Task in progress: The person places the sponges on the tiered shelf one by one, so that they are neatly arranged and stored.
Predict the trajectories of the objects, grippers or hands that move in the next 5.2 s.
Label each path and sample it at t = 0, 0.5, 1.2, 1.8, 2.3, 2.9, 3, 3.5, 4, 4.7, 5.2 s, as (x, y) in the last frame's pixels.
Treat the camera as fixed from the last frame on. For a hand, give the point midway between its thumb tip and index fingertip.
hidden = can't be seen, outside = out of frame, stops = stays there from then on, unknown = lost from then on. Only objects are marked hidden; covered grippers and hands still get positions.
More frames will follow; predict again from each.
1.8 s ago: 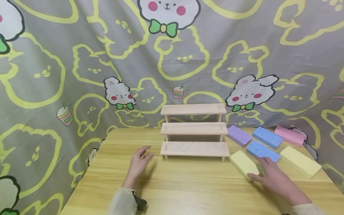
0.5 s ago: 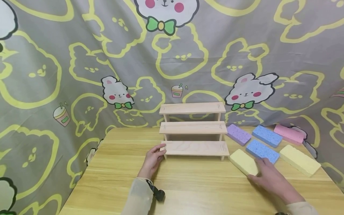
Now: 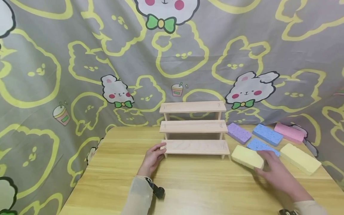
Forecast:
yellow sponge: (247, 158) (247, 150) (238, 140) (226, 130) (216, 125) (206, 116) (204, 115) (196, 112) (192, 108) (182, 104) (181, 104)
right hand: (258, 161) (259, 154) (251, 145) (238, 132) (228, 125) (218, 117) (216, 116) (206, 112) (200, 107) (190, 102) (191, 103)

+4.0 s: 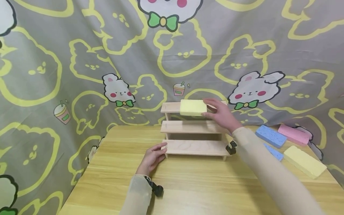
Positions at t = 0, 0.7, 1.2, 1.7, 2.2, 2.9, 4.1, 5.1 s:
yellow sponge: (193, 108) (184, 104) stops
blue sponge: (275, 153) (275, 153) (275, 153) (275, 153) (275, 153) (275, 153) (264, 152) (265, 150)
right hand: (202, 107) (192, 102) (193, 103) (210, 107) (230, 118) (260, 135) (275, 158) (276, 158)

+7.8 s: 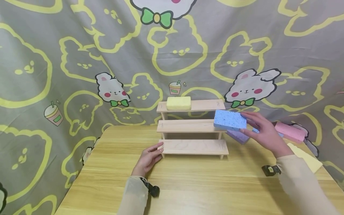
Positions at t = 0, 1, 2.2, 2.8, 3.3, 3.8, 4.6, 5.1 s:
blue sponge: (230, 121) (217, 109) (208, 102) stops
right hand: (242, 122) (228, 109) (221, 101) (236, 111) (246, 126) (246, 135) (245, 136) (250, 138)

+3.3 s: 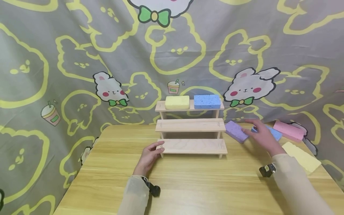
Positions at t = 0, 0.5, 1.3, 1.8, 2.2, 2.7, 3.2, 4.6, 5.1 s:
purple sponge: (236, 131) (237, 131) (238, 131) (241, 133) (244, 132) (246, 133) (249, 134) (233, 128) (219, 127)
right hand: (245, 125) (244, 134) (244, 135) (249, 137) (253, 136) (256, 136) (261, 137) (247, 130) (231, 128)

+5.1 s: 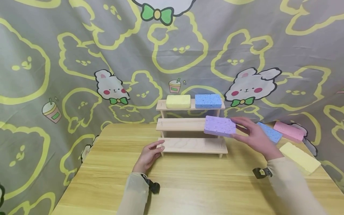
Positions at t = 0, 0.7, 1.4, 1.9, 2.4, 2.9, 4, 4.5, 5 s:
purple sponge: (220, 126) (203, 124) (189, 125) (180, 123) (176, 122) stops
right hand: (232, 127) (214, 124) (199, 125) (189, 122) (186, 121) (195, 123) (221, 130) (233, 134) (246, 140)

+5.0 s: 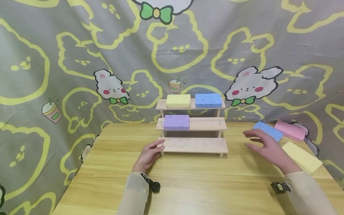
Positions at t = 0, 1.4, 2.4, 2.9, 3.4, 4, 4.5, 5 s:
yellow sponge: (303, 157) (297, 156) (298, 158) (291, 154) (282, 152) (269, 148) (263, 145) (256, 138)
right hand: (246, 139) (306, 153) (310, 162) (304, 157) (295, 156) (281, 152) (276, 147) (268, 141)

